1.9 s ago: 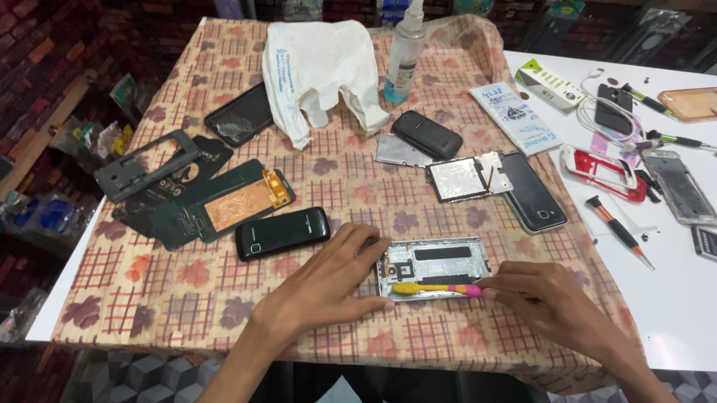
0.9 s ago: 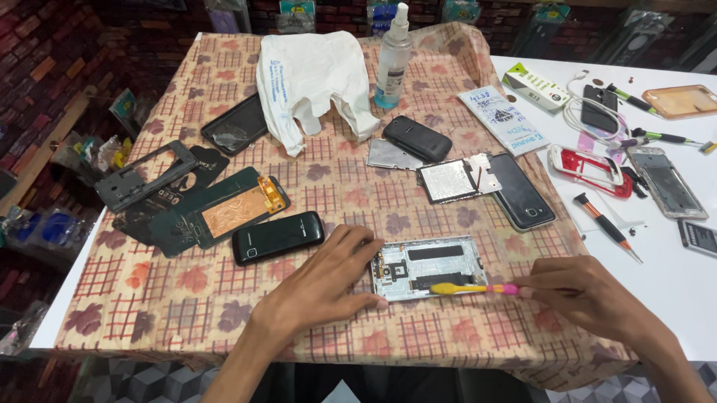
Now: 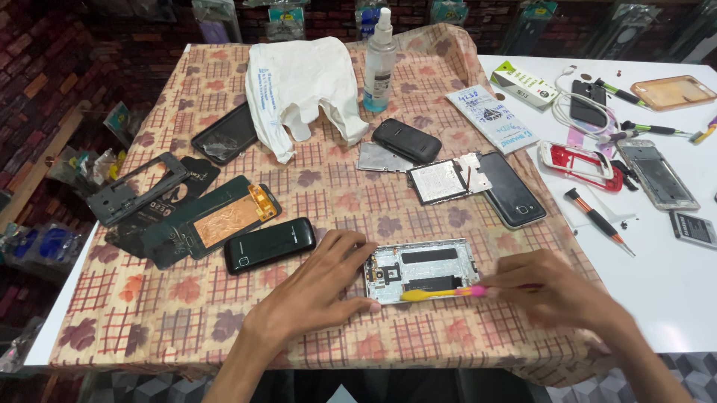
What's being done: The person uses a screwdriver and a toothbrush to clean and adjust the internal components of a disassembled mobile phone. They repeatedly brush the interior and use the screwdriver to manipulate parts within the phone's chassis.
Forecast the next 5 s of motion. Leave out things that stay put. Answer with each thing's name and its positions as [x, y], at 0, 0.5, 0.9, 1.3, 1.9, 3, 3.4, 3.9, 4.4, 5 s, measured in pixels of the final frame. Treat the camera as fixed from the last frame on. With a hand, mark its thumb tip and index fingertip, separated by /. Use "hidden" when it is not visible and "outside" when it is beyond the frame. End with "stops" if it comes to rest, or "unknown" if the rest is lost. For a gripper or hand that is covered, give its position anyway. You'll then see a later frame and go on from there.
yellow and pink toothbrush: [476, 291] [469, 295] [460, 298] [511, 293] [526, 295] [555, 297] [524, 297] [455, 292] [434, 295] [431, 271]
right hand: [497, 292]/[484, 283] [497, 304]/[478, 291] [483, 303]/[464, 292] [527, 300]/[507, 289] [545, 302]/[527, 287] [562, 300]/[548, 286] [541, 299]/[528, 289] [476, 300]/[463, 291] [463, 304]/[441, 284] [451, 278]/[439, 272]

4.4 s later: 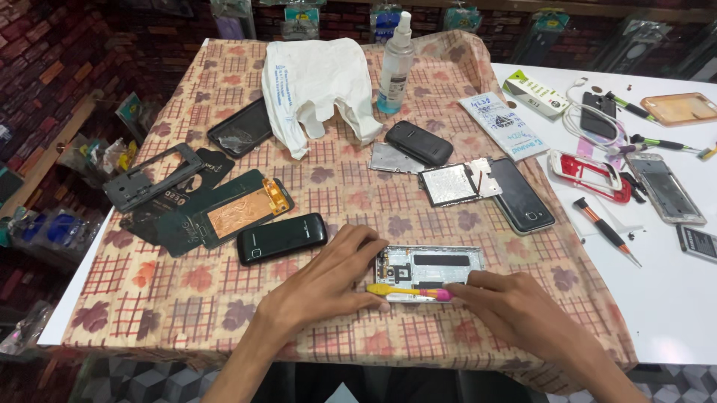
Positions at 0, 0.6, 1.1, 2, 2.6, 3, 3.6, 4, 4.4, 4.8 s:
yellow and pink toothbrush: [443, 296] [440, 272] [450, 277] [498, 260] [497, 259] [485, 256] [483, 254] [469, 254] [529, 254] [478, 269]
right hand: [471, 306]/[449, 285] [460, 280]/[447, 273] [469, 283]/[458, 274] [510, 270]/[499, 254] [517, 267]/[501, 249] [512, 267]/[489, 246] [501, 263]/[488, 245] [488, 263]/[474, 250] [543, 265]/[536, 248] [497, 281]/[491, 269]

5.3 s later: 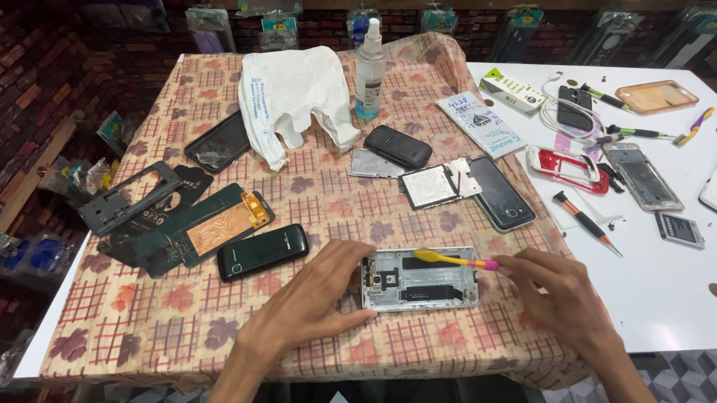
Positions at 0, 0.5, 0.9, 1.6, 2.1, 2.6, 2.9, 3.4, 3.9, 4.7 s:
open silver phone chassis: [420, 279] [418, 277] [417, 277] [416, 275] [418, 275] [413, 274] [414, 275] [413, 276] [412, 273] [398, 258]
yellow and pink toothbrush: [490, 265] [468, 258] [469, 259] [467, 258] [526, 258] [513, 276] [508, 267] [485, 264] [466, 259] [501, 279]
left hand: [372, 319]/[370, 251] [370, 316]/[366, 249] [373, 318]/[367, 249] [372, 318]/[365, 250] [376, 319]/[363, 250] [370, 321]/[359, 248] [371, 317]/[359, 253] [370, 319]/[360, 252] [367, 317]/[356, 250] [352, 294]/[370, 209]
right hand: [509, 273]/[494, 259] [486, 268]/[476, 254] [485, 269]/[474, 256] [486, 268]/[476, 257] [554, 269]/[540, 254] [528, 290]/[521, 268] [527, 277]/[516, 258] [505, 271]/[490, 262] [488, 268]/[471, 258] [519, 288]/[502, 276]

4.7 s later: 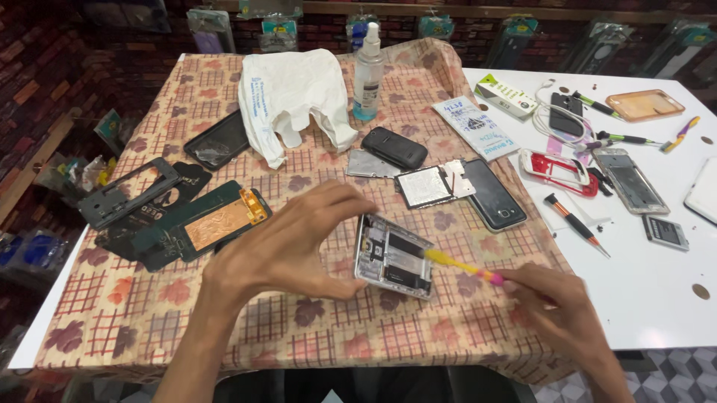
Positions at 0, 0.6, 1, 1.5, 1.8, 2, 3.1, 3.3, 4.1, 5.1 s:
open silver phone chassis: [394, 256] [400, 244] [395, 243] [391, 245] [389, 246] [390, 256] [396, 288] [396, 286] [397, 287] [394, 295]
yellow and pink toothbrush: [495, 279] [464, 290] [476, 279] [473, 285] [508, 272] [479, 284] [467, 262] [455, 259] [509, 245] [498, 246]
black and orange screwdriver: [576, 224] [576, 224] [576, 224] [576, 224] [576, 224] [576, 224] [576, 224] [576, 224] [576, 224] [518, 247]
left hand: [349, 291]/[368, 209] [364, 275]/[378, 200] [360, 272]/[371, 194] [352, 274]/[361, 196] [353, 276]/[356, 198] [347, 287]/[349, 212] [347, 331]/[347, 264] [347, 332]/[348, 265] [349, 331]/[347, 265] [358, 330]/[360, 251]
right hand: [512, 288]/[496, 276] [483, 295]/[468, 283] [493, 287]/[478, 275] [496, 292]/[482, 280] [516, 279]/[501, 270] [498, 291]/[478, 278] [490, 270]/[475, 257] [479, 268]/[466, 253] [519, 255]/[520, 241] [516, 255]/[523, 239]

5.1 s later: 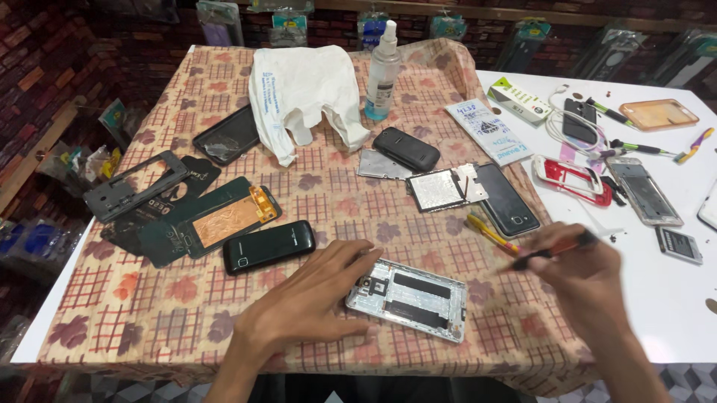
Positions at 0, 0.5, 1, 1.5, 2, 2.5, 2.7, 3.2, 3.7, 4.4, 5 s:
black and orange screwdriver: [538, 256] [468, 273] [467, 285] [447, 293] [464, 294] [484, 292] [490, 287] [483, 283] [485, 288] [486, 292] [469, 304]
right hand: [534, 264]/[542, 249] [465, 284]/[460, 266] [465, 296]/[459, 282] [461, 322]/[444, 304] [485, 311]/[467, 288] [477, 296]/[482, 279] [491, 292]/[518, 261] [490, 290]/[504, 281] [493, 293]/[507, 284] [494, 295]/[507, 288] [478, 337]/[479, 330]

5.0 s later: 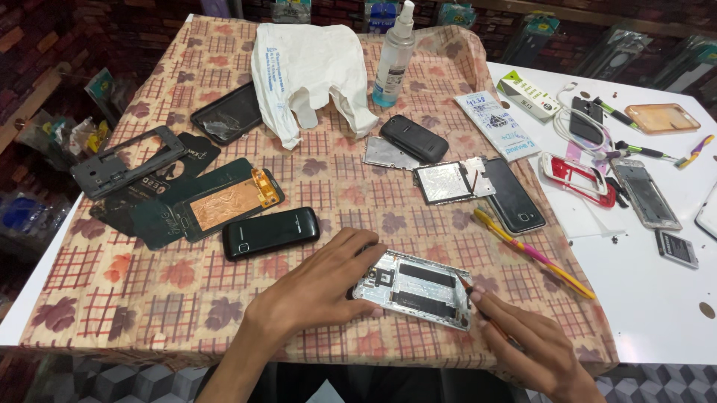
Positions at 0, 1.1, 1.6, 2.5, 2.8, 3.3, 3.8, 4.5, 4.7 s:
open silver phone chassis: [414, 290] [414, 290] [414, 289] [413, 289] [412, 286] [409, 286] [404, 284] [399, 286] [407, 289]
black and orange screwdriver: [475, 298] [495, 299] [491, 297] [462, 281] [431, 273] [417, 265] [410, 263] hidden hidden
left hand: [376, 318]/[379, 248] [376, 318]/[381, 247] [377, 318]/[381, 246] [375, 318]/[381, 247] [375, 320]/[380, 248] [375, 316]/[381, 248] [376, 317]/[378, 230] [375, 317]/[380, 226] [375, 316]/[382, 223]
right hand: [484, 331]/[485, 324] [502, 315]/[503, 294] [497, 313]/[495, 291] [469, 305]/[463, 282] [447, 301]/[438, 273] [434, 292]/[419, 264] [427, 291]/[415, 266] [412, 286]/[401, 262] [428, 290]/[416, 266]

